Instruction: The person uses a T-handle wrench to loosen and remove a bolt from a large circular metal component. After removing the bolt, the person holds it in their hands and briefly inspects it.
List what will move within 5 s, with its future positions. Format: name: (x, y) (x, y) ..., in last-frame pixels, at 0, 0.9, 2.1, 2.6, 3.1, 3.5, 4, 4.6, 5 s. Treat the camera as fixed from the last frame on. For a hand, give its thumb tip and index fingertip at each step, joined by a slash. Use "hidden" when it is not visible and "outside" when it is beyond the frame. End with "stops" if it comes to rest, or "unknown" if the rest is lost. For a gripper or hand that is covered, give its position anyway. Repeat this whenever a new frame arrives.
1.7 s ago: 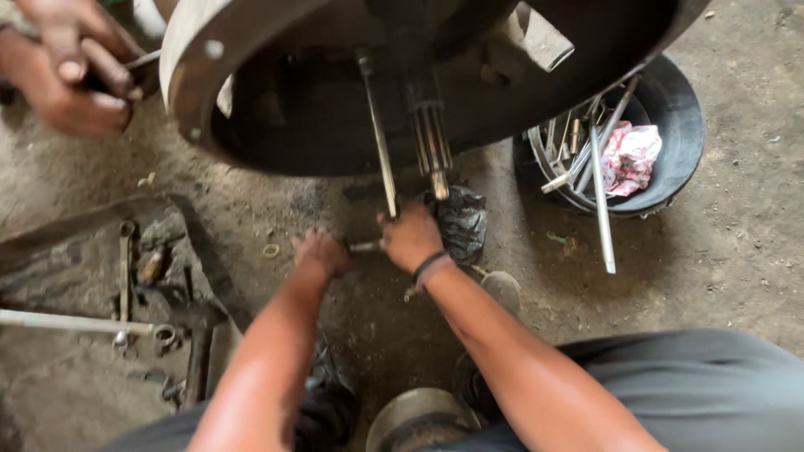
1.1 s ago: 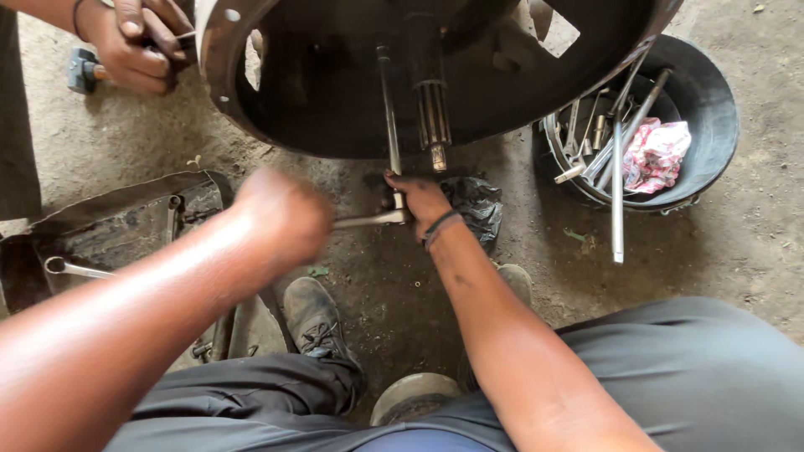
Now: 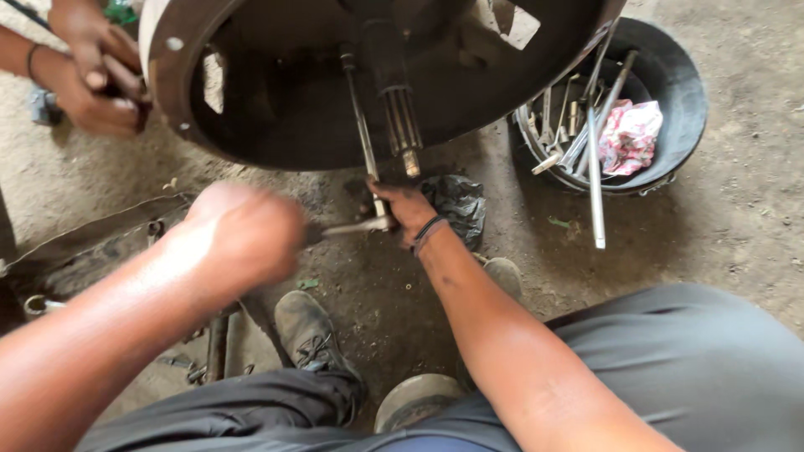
socket wrench with long extension and black grip: (377, 196) (392, 203) (379, 191) (377, 195) (361, 188) (370, 190) (387, 197) stops
left hand: (276, 257)/(275, 255) (337, 256)/(327, 253) (291, 259)/(282, 254) (325, 251)/(323, 247) (295, 248)/(299, 236) (280, 257)/(271, 256) (360, 250)/(353, 244) (286, 262)/(285, 260) (387, 234)/(383, 231)
right hand: (370, 182)/(367, 194) (373, 211)/(385, 211) (364, 194)/(369, 204) (363, 199)/(370, 203) (353, 179)/(347, 192) (349, 193)/(365, 204) (374, 204)/(385, 202) (367, 193)/(378, 199) (368, 204)/(390, 196)

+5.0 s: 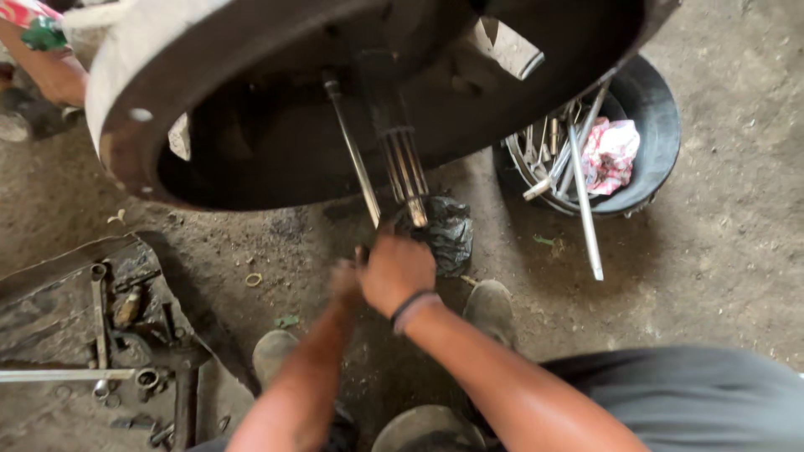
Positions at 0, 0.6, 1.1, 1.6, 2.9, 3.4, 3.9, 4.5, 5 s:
socket wrench with long extension and black grip: (377, 223) (360, 221) (364, 234) (384, 219) (379, 222) (393, 222) (363, 227) (395, 243) (391, 249)
left hand: (372, 266)/(366, 261) (414, 267)/(407, 261) (252, 332)/(242, 325) (455, 244)/(459, 244) (274, 329)/(276, 324) (436, 235)/(423, 224) (474, 266)/(469, 266) (266, 348)/(256, 349) (382, 370)/(396, 353)
right hand: (359, 252)/(384, 239) (346, 237)/(354, 210) (350, 223)/(348, 227) (372, 247)/(401, 219) (372, 214)/(378, 199) (375, 229)/(392, 192) (358, 241)/(363, 219) (374, 212)/(375, 193) (376, 211)/(374, 200)

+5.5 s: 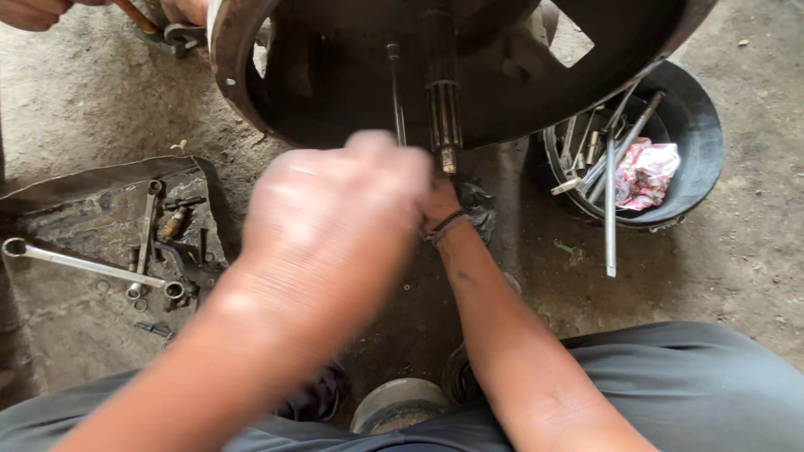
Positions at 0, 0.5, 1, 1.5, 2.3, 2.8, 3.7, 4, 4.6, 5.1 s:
socket wrench with long extension and black grip: (401, 132) (395, 184) (395, 180) (411, 186) (392, 172) (408, 186) (416, 193) (417, 187) (415, 173) (420, 189)
left hand: (385, 210)/(404, 182) (342, 243)/(322, 233) (507, 188)/(544, 196) (442, 141)/(503, 133) (361, 162)/(368, 128) (436, 231)/(431, 229) (461, 161)/(547, 164) (601, 278)/(592, 225) (337, 232)/(317, 211) (459, 227)/(466, 236)
right hand: (399, 183)/(400, 172) (388, 170)/(402, 150) (361, 210)/(395, 167) outside (387, 180)/(384, 183) (374, 226)/(415, 201) (497, 169)/(493, 180) (449, 202)/(443, 211) (411, 181)/(412, 188) (402, 230)/(424, 205)

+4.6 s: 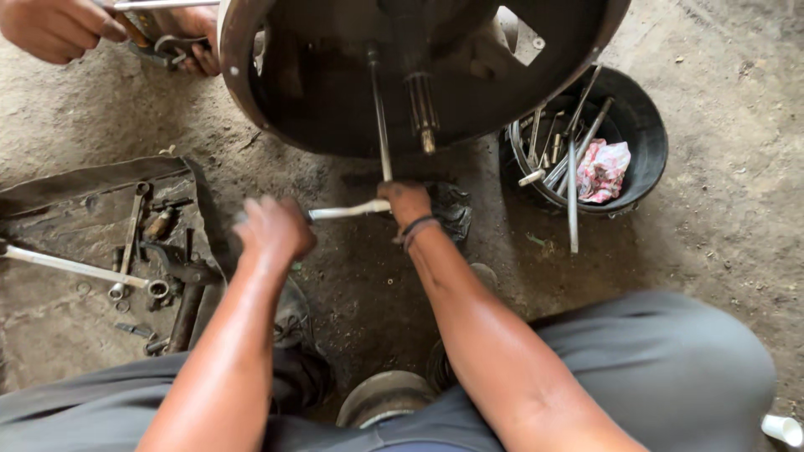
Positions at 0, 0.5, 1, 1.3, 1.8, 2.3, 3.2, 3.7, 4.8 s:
socket wrench with long extension and black grip: (387, 180) (392, 195) (377, 185) (379, 188) (401, 188) (393, 199) (381, 190) (404, 194) (382, 190)
left hand: (313, 234)/(295, 215) (429, 231)/(437, 242) (405, 158)/(455, 152) (389, 148)/(484, 141) (355, 223)/(349, 210) (450, 218)/(471, 227) (469, 193)/(544, 195) (346, 240)/(332, 221) (429, 176)/(479, 167)
right hand: (383, 187)/(385, 194) (375, 229)/(394, 205) (581, 164)/(529, 176) (476, 143)/(464, 158) (389, 194)/(403, 200) (372, 236)/(400, 209) (417, 187)/(414, 203) (386, 199)/(407, 203) (614, 117)/(558, 147)

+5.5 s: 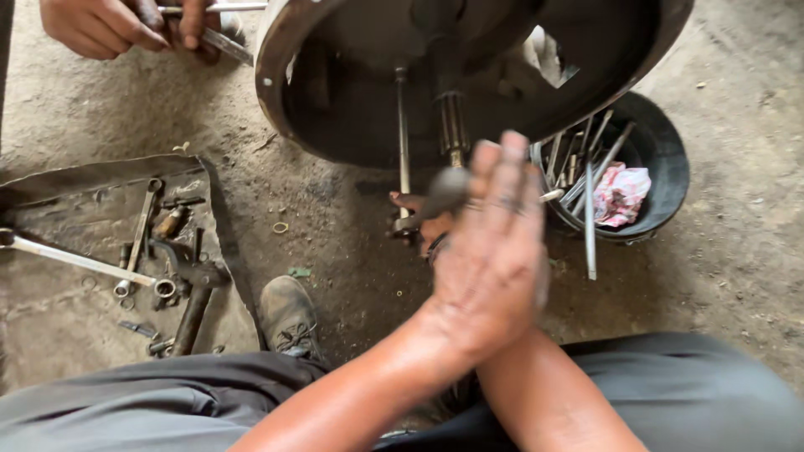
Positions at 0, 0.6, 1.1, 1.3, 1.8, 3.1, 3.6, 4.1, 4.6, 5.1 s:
socket wrench with long extension and black grip: (404, 195) (416, 208) (412, 204) (418, 213) (420, 217) (414, 207) (418, 214) (428, 202) (417, 192) (422, 201)
left hand: (517, 229)/(523, 164) (378, 249)/(352, 221) (479, 216)/(529, 214) (462, 192)/(516, 195) (464, 183)/(531, 203) (430, 272)/(422, 264) (492, 217)/(532, 237) (450, 183)/(510, 213) (439, 220)/(428, 194) (450, 220)/(483, 232)
right hand: (413, 198)/(409, 208) (402, 216)/(413, 215) (372, 257)/(403, 232) (320, 348)/(328, 317) (487, 184)/(476, 186) (412, 213)/(426, 216) (366, 264)/(389, 240) (510, 171)/(506, 178) (414, 210)/(429, 206) (363, 240)/(380, 212)

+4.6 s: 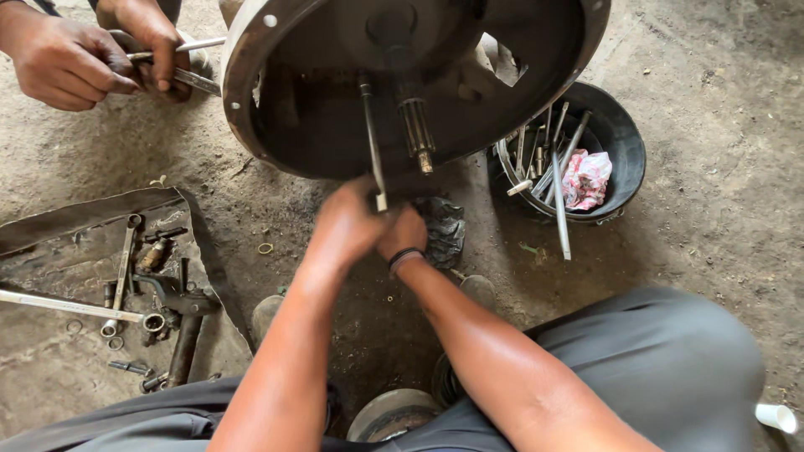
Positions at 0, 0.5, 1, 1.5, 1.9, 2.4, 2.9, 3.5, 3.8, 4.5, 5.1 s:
socket wrench with long extension and black grip: (381, 198) (381, 205) (379, 203) (395, 198) (389, 201) (380, 207) (383, 198) (385, 198) (405, 232) (396, 281) (396, 281)
left hand: (400, 221)/(388, 198) (419, 223)/(451, 231) (401, 202)/(424, 227) (362, 229)/(457, 196) (400, 251)/(395, 236) (386, 229)/(420, 227) (388, 209)/(431, 231) (347, 217)/(386, 273) (278, 210)/(285, 220) (226, 9)/(230, 38) (209, 18)/(224, 56)
right hand: (382, 218)/(397, 212) (322, 246)/(337, 218) (469, 150)/(467, 160) (391, 216)/(401, 220) (383, 212)/(401, 210) (289, 295)/(291, 288) (433, 193)/(425, 209) (377, 210)/(378, 213) (401, 242)/(408, 240) (375, 214)/(383, 220) (387, 122)/(383, 124)

